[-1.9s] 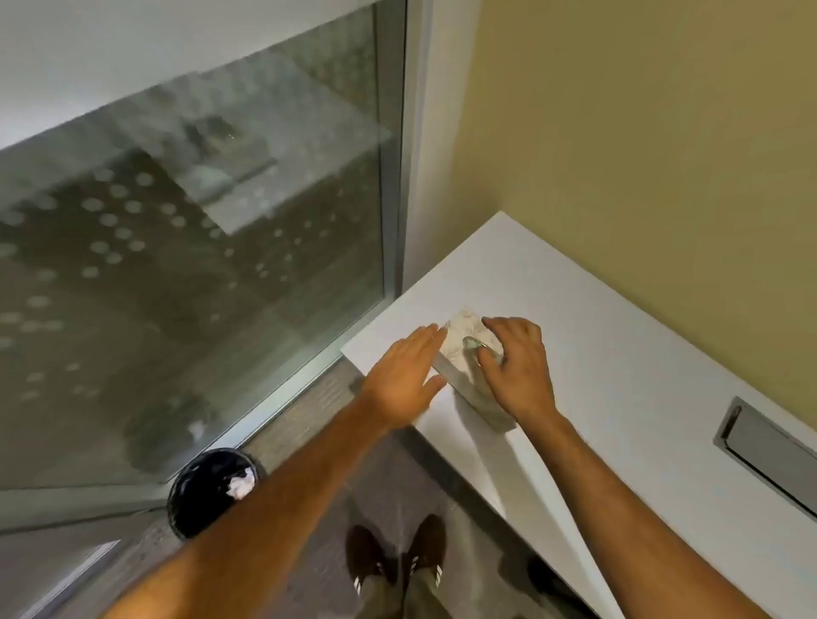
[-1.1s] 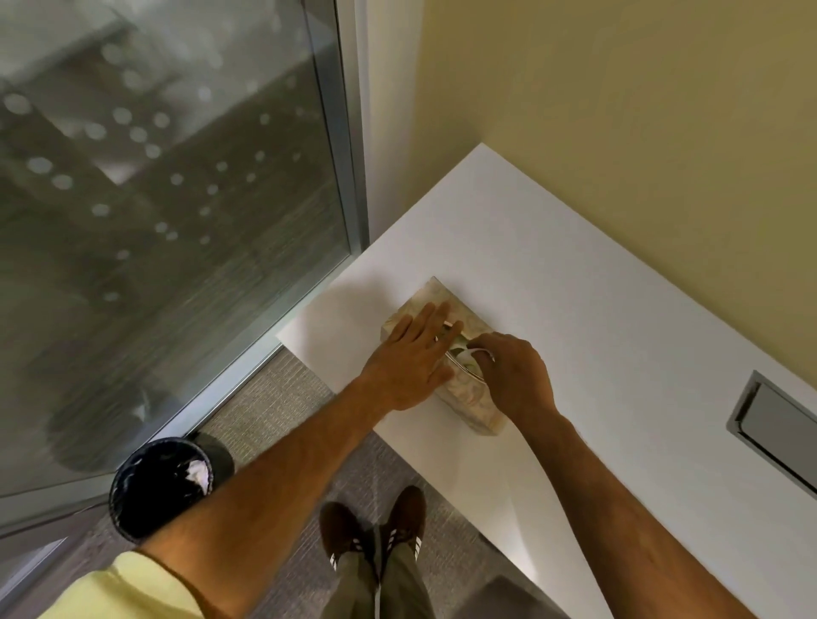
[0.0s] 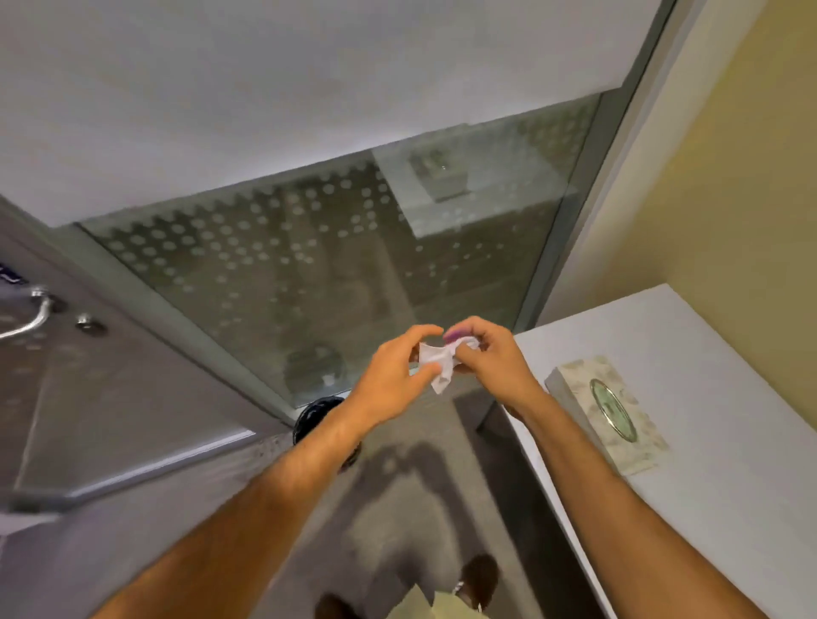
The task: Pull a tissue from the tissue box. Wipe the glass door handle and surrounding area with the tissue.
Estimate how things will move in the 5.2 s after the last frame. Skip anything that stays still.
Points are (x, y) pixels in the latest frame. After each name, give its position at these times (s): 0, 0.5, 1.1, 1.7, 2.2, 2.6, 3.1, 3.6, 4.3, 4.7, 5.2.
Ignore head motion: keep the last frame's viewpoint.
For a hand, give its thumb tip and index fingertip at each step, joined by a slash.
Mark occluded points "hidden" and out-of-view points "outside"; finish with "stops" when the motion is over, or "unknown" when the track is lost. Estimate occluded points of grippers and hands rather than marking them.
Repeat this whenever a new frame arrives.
white tissue: (442, 360) (161, 417) outside outside outside outside outside outside outside outside outside
left hand: (435, 368)/(443, 335) (149, 418)/(150, 417) outside outside outside outside outside stops
right hand: (461, 353)/(446, 344) (171, 424)/(158, 410) (13, 372)/outside outside outside outside outside outside outside outside outside

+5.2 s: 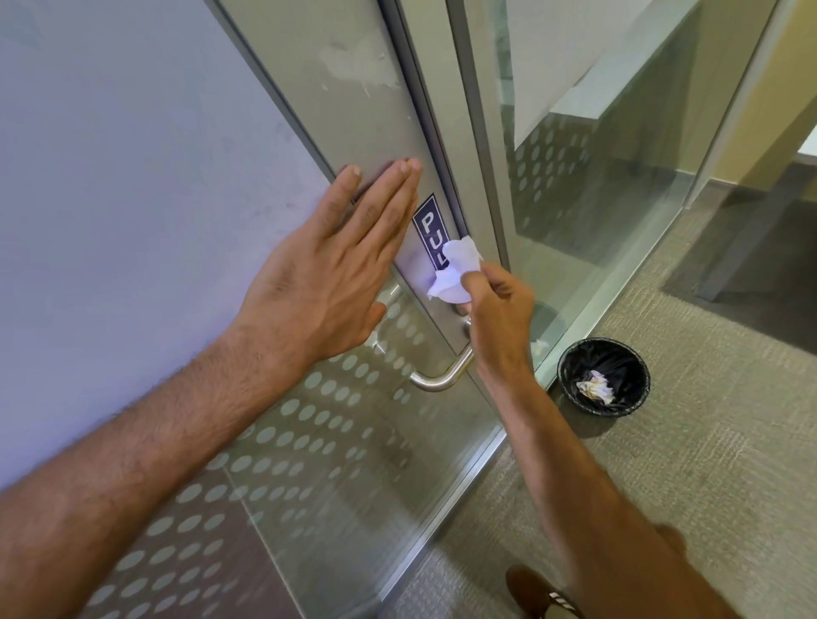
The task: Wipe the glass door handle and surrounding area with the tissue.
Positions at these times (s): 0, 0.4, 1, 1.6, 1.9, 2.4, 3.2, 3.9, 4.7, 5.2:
white tissue: (454, 271) (435, 280) (413, 274) (425, 288) (413, 256) (451, 268) (471, 306) (472, 348) (471, 366) (468, 318)
right hand: (462, 282)/(444, 268) (439, 281)/(437, 267) (423, 276)/(413, 279) (436, 293)/(428, 298) (419, 255)/(414, 243) (460, 269)/(451, 262) (479, 308)/(470, 306) (478, 355)/(469, 342) (464, 376)/(459, 374) (462, 342)/(467, 319)

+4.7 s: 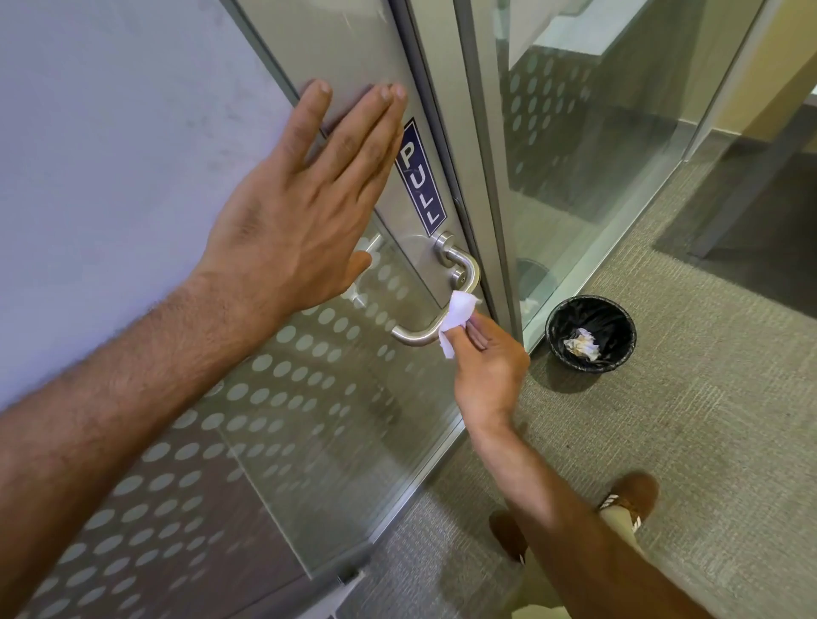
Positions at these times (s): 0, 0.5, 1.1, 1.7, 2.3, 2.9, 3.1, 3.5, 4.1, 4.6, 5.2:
white tissue: (456, 319) (453, 268) (456, 277) (385, 350) (462, 285) (432, 317) (421, 325) (404, 328) (456, 331) (453, 258) (462, 213)
right hand: (449, 330)/(444, 327) (446, 295)/(452, 270) (461, 304)/(460, 290) (403, 349)/(394, 332) (461, 318)/(460, 297) (458, 314)/(436, 304) (438, 325)/(416, 315) (402, 335)/(387, 328) (460, 321)/(454, 318) (449, 251)/(457, 245) (466, 215)/(470, 195)

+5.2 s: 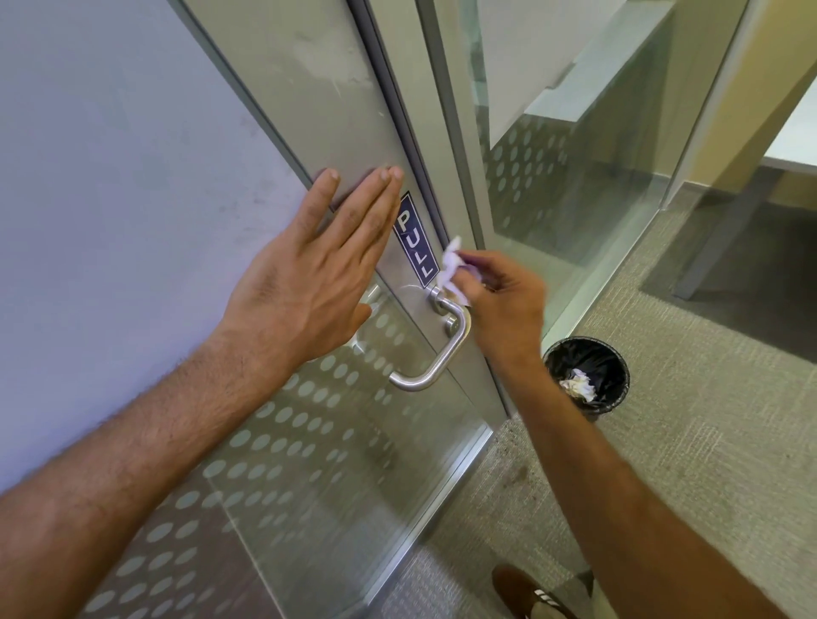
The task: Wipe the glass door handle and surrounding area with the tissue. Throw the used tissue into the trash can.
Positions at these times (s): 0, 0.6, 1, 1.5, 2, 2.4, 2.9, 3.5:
white tissue: (453, 269) (408, 245) (433, 291) (464, 354) (533, 354) (655, 299) (635, 315) (614, 367)
left hand: (387, 296)/(393, 175) (384, 297)/(394, 179) (379, 300)/(391, 181) (446, 377)/(445, 358) (510, 354)/(511, 340) (617, 323)/(634, 296) (620, 326)/(615, 294) (608, 370)/(602, 360)
right hand: (457, 271)/(460, 253) (395, 249)/(391, 242) (433, 266)/(431, 266) (485, 326)/(458, 329) (566, 313)/(528, 331) (680, 231)/(639, 274) (642, 313)/(631, 306) (623, 371)/(616, 362)

